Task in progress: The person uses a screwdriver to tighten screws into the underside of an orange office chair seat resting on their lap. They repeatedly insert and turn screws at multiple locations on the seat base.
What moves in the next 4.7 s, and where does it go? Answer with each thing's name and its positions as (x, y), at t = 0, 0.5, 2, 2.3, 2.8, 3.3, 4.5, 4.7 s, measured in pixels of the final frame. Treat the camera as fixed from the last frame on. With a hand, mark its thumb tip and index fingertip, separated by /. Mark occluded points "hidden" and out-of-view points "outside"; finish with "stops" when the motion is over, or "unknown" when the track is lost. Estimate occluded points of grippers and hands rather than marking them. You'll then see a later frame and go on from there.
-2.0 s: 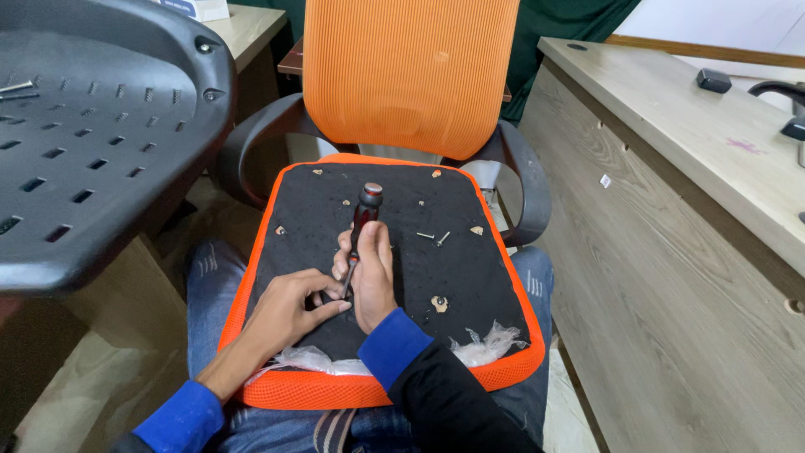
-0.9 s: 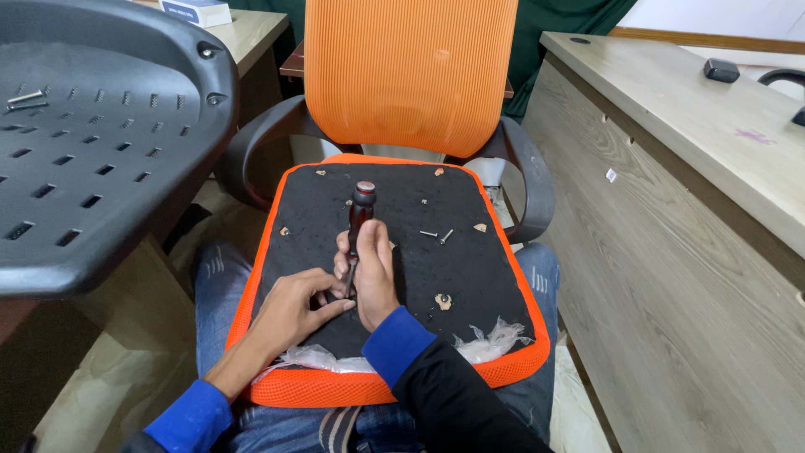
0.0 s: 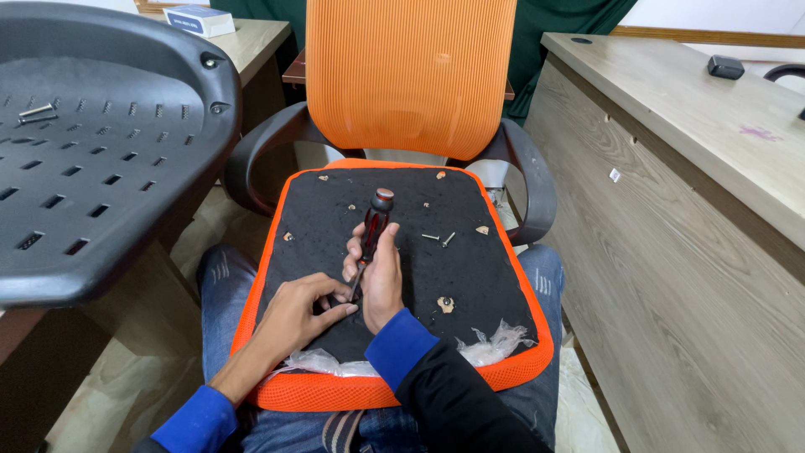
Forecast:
right hand: (398, 223)/(359, 235) (382, 227)/(355, 237) (388, 225)/(357, 232) (388, 227)/(359, 235) (392, 223)/(356, 237) (387, 223)/(348, 240) (386, 226)/(357, 235) (394, 219)/(353, 234)

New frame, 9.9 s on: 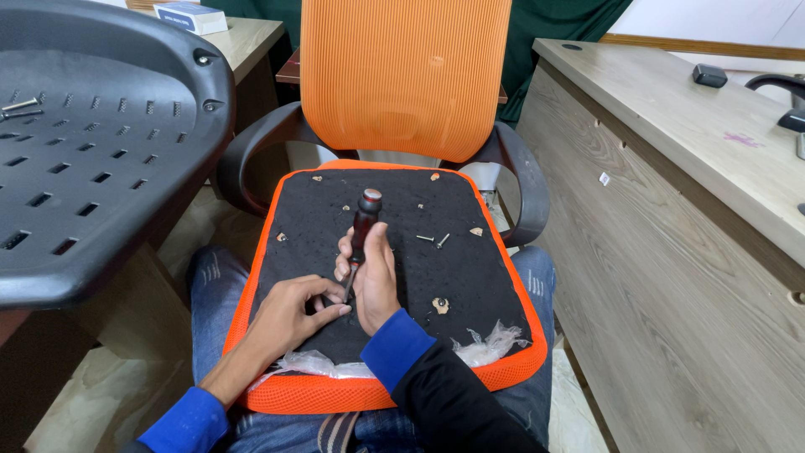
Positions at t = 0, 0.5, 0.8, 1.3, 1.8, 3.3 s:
screwdriver with dark red and black handle: (360, 239) (361, 239) (363, 238) (360, 237) (363, 237) (453, 242)
left hand: (346, 312)/(341, 295) (346, 312)/(340, 294) (346, 312)/(341, 294) (346, 311)/(341, 293) (346, 311)/(341, 294) (347, 308)/(345, 274)
right hand: (388, 224)/(351, 238) (389, 222)/(347, 241) (391, 221)/(350, 238) (389, 222)/(347, 247) (389, 222)/(350, 238) (455, 218)/(441, 233)

